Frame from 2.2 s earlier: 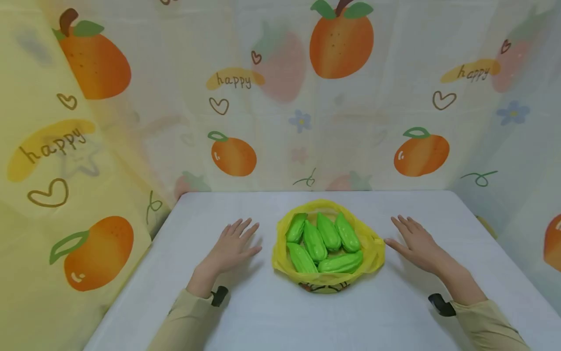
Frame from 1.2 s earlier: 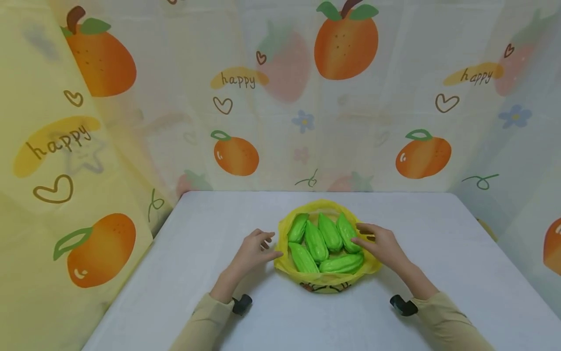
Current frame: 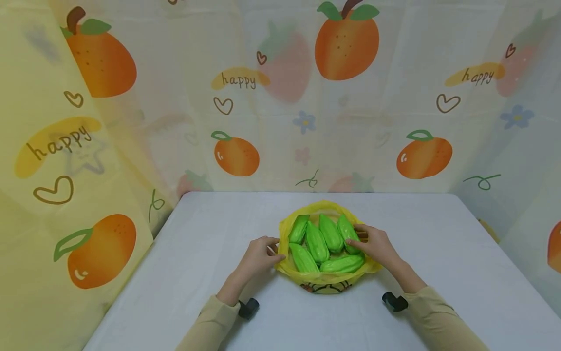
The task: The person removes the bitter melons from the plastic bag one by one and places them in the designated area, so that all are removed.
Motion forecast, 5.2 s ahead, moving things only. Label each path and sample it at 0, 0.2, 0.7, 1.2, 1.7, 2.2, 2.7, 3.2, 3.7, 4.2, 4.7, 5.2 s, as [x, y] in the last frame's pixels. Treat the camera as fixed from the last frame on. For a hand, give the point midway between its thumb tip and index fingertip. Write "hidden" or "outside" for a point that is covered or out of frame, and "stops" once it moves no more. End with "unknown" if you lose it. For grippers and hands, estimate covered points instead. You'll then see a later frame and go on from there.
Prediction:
green bitter melon: [349, 234] [349, 234] [349, 235] [350, 233] [354, 231] [365, 226] [378, 224] [388, 223] [397, 225] [400, 228] stops
right hand: [344, 232] [344, 233] [344, 234] [345, 233] [350, 230] [362, 225] [374, 223] [385, 222] [393, 224] [396, 228] stops

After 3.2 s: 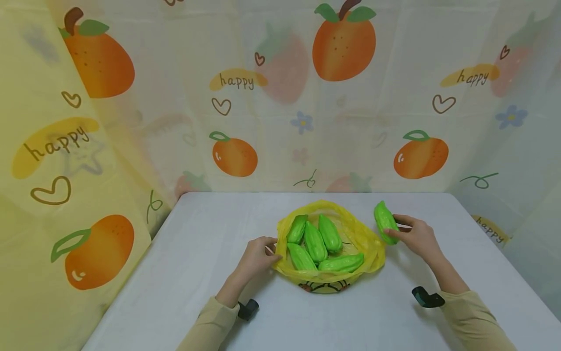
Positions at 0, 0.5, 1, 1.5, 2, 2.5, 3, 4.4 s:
green bitter melon: [386, 222] [394, 225] [397, 227] [398, 229] stops
right hand: [382, 222] [390, 224] [394, 227] [394, 229] [395, 229] [395, 229] [394, 230] [402, 220]

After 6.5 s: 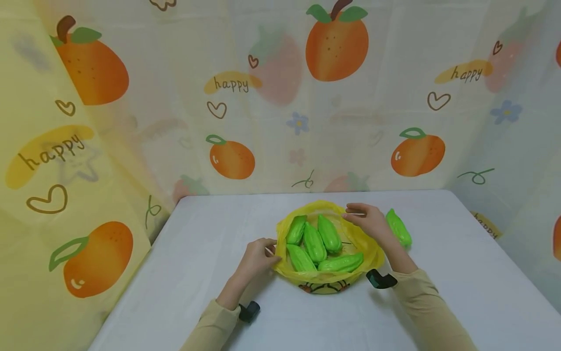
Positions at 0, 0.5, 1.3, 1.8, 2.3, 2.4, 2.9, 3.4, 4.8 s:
green bitter melon: [329, 234] [329, 234] [329, 234] [329, 235] [329, 235] [329, 235] [332, 234] [339, 229] [364, 221]
right hand: [339, 210] [329, 212] [325, 222] [325, 229] [325, 230] [325, 230] [328, 230] [335, 226] [361, 218]

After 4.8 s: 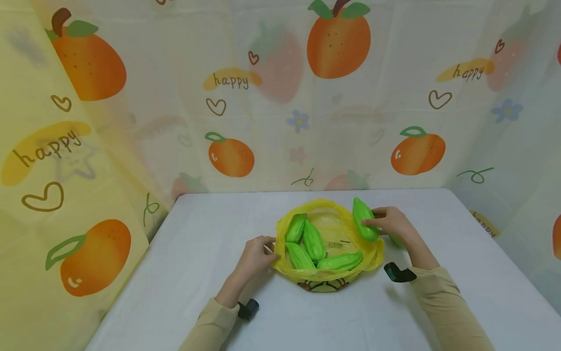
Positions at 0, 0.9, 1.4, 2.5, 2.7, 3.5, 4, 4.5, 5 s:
green bitter melon: [365, 219] [387, 217] [397, 219] [418, 220] [421, 221] [424, 226] [425, 227] [422, 228] [420, 229]
right hand: [361, 217] [382, 215] [394, 213] [413, 217] [417, 218] [421, 224] [422, 225] [418, 225] [417, 224]

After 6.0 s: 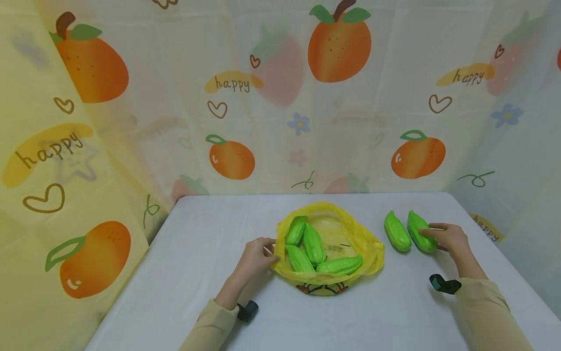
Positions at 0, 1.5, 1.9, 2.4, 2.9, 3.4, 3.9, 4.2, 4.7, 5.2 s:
right hand: [421, 227] [431, 220] [424, 216] [404, 217] [381, 215] [362, 216] [347, 217] [337, 217] [322, 221] [314, 227]

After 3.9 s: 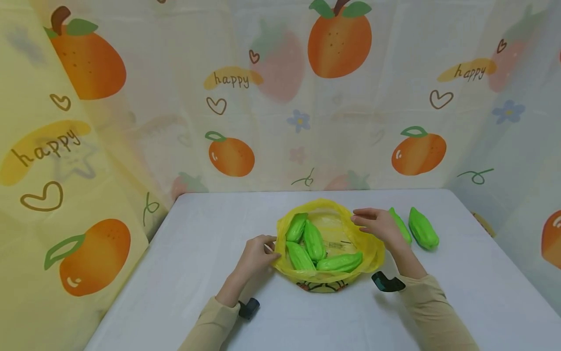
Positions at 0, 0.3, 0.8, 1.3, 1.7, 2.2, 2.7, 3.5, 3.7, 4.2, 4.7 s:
right hand: [347, 214] [337, 214] [323, 218] [315, 224] [311, 231] [311, 235] [310, 237] [310, 238] [309, 240] [308, 241] [311, 236]

